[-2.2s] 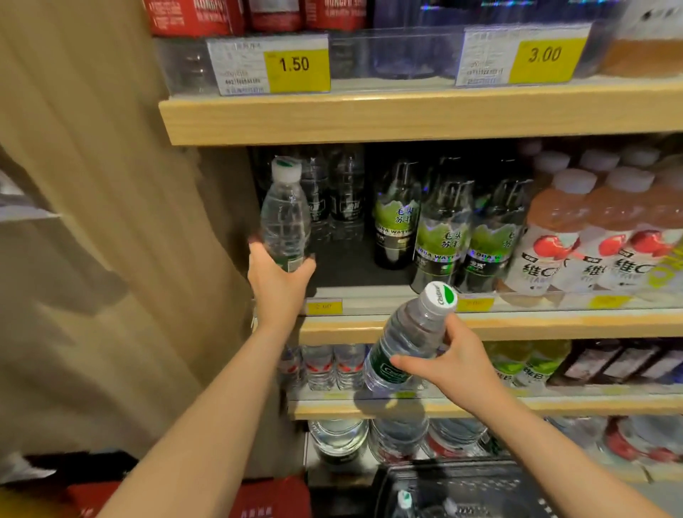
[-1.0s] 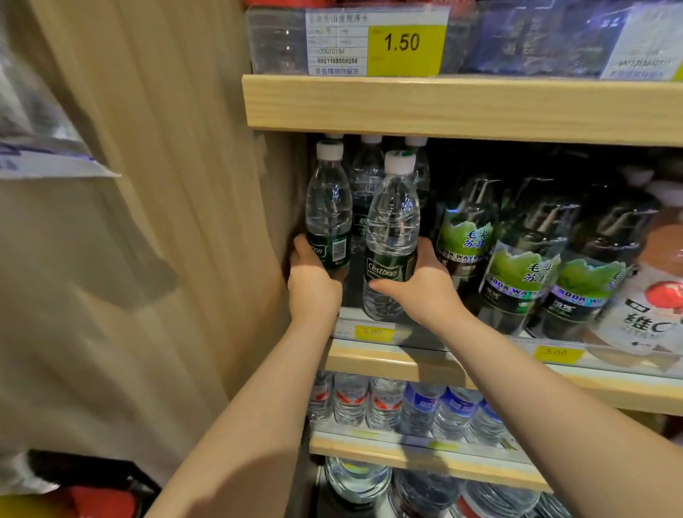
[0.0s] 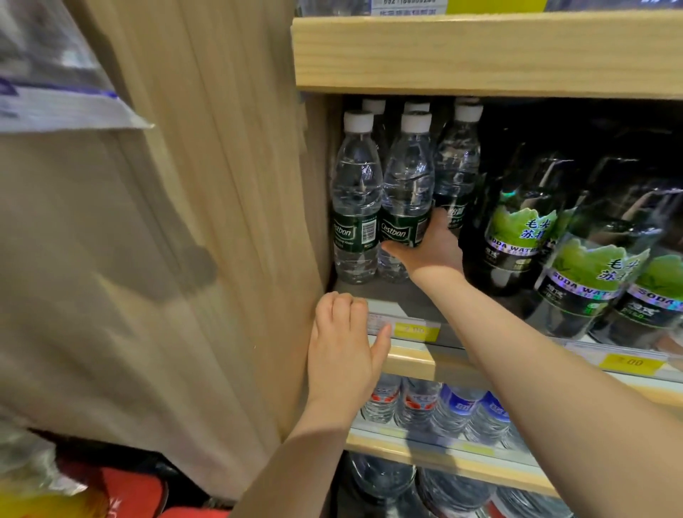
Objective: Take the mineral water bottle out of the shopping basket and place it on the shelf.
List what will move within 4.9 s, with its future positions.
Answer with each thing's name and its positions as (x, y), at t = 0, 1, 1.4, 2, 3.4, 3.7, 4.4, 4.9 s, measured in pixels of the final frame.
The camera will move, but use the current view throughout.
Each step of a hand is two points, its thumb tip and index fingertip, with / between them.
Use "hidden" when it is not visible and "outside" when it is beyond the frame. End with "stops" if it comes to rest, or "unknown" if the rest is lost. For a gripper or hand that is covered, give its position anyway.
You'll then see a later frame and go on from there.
clear water bottle with white cap and green label: outside outside outside outside outside outside outside (529, 485)
left hand: (382, 322)/(357, 310) (384, 276)/(360, 269) (388, 279)/(363, 281) outside outside outside outside (589, 470)/(525, 391)
right hand: (382, 239)/(424, 215) (389, 241)/(428, 217) (388, 249)/(429, 207) outside outside outside outside outside

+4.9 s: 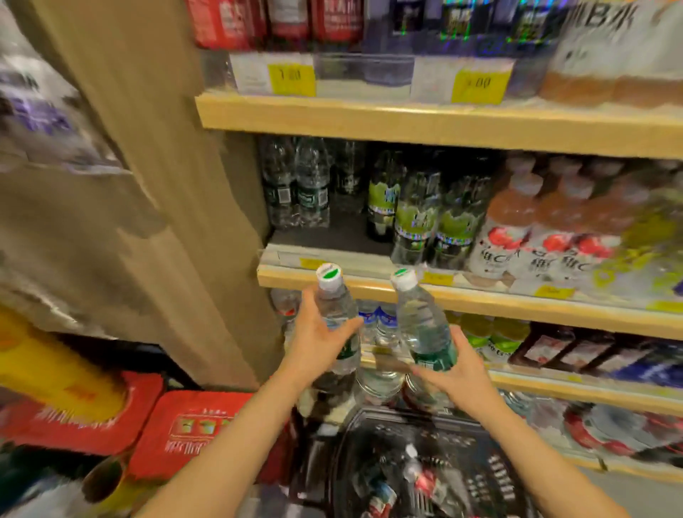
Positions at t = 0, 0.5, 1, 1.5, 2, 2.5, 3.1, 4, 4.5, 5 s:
clear water bottle with white cap and green label: (425, 331) (306, 202) (269, 186) stops
clear water bottle with white cap and green label: (337, 326) (233, 292) (209, 306) (226, 297) (315, 253) (338, 182) (345, 178) hidden hidden hidden
left hand: (361, 316)/(338, 282) (263, 293)/(236, 264) (240, 310)/(220, 275) (256, 298)/(232, 263) (289, 248)/(282, 219) (310, 281)/(299, 243) (312, 283)/(300, 245) (404, 479)/(389, 443) (395, 482)/(382, 444) (390, 482)/(383, 454)
right hand: (412, 369)/(429, 328) (292, 243)/(312, 199) (253, 218)/(284, 208) (270, 317)/(269, 261) (306, 296)/(316, 256) (326, 218)/(354, 187) (331, 217)/(370, 187) (474, 480)/(478, 462) outside/(442, 493) outside/(430, 508)

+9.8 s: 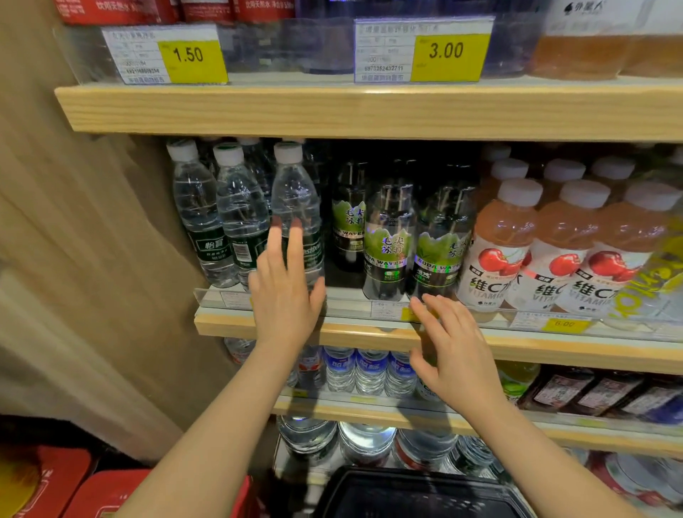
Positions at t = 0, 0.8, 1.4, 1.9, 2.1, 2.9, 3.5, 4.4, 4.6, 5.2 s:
red-capped water bottle with picture label: outside outside outside outside (351, 483) outside outside outside outside outside
red-capped water bottle with red and white label: outside outside outside outside (510, 516) outside outside outside outside outside
left hand: (319, 278)/(295, 224) outside outside outside/(354, 508) outside/(334, 476) unknown
right hand: (412, 347)/(411, 299) outside outside outside/(488, 510) outside/(505, 480) outside outside outside outside unknown

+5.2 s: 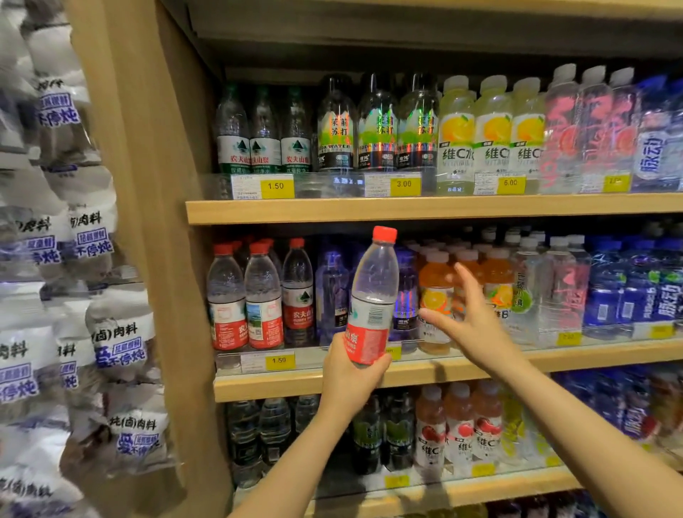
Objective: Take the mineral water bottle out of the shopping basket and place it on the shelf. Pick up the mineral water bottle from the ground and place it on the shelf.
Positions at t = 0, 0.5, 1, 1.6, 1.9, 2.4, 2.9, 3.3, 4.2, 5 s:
red-capped water bottle with red and white label: (372, 299) (335, 274) (302, 295) (300, 300) (300, 300) hidden hidden hidden hidden hidden
left hand: (390, 354)/(365, 338) (278, 362)/(247, 324) (275, 380)/(243, 338) (312, 460)/(292, 422) outside outside outside outside unknown
right hand: (417, 313)/(448, 259) (314, 301)/(334, 260) (285, 312)/(313, 302) (369, 419)/(380, 371) outside outside outside outside unknown

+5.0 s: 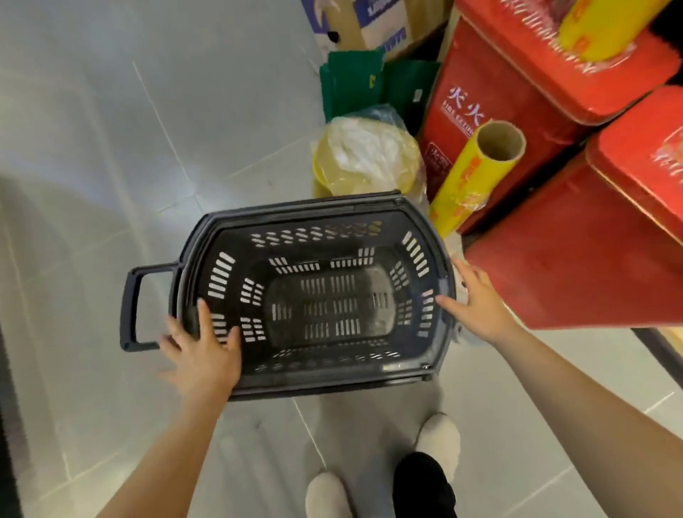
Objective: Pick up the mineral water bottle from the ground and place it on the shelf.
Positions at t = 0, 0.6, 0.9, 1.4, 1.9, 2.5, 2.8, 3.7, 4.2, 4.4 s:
black plastic shopping basket: (318, 297) (301, 266) (301, 266) (301, 266) (301, 266) hidden hidden hidden hidden hidden
green-capped water bottle with green and white label: (479, 336) (479, 336) (479, 336) (635, 414) outside outside outside outside outside outside
left hand: (234, 325)/(200, 300) (544, 348)/(543, 301) (493, 345)/(505, 324) (673, 386)/(668, 378) outside outside outside unknown
right hand: (435, 296)/(452, 256) (618, 438)/(628, 397) (574, 438)/(585, 414) (642, 473)/(667, 433) outside outside outside unknown

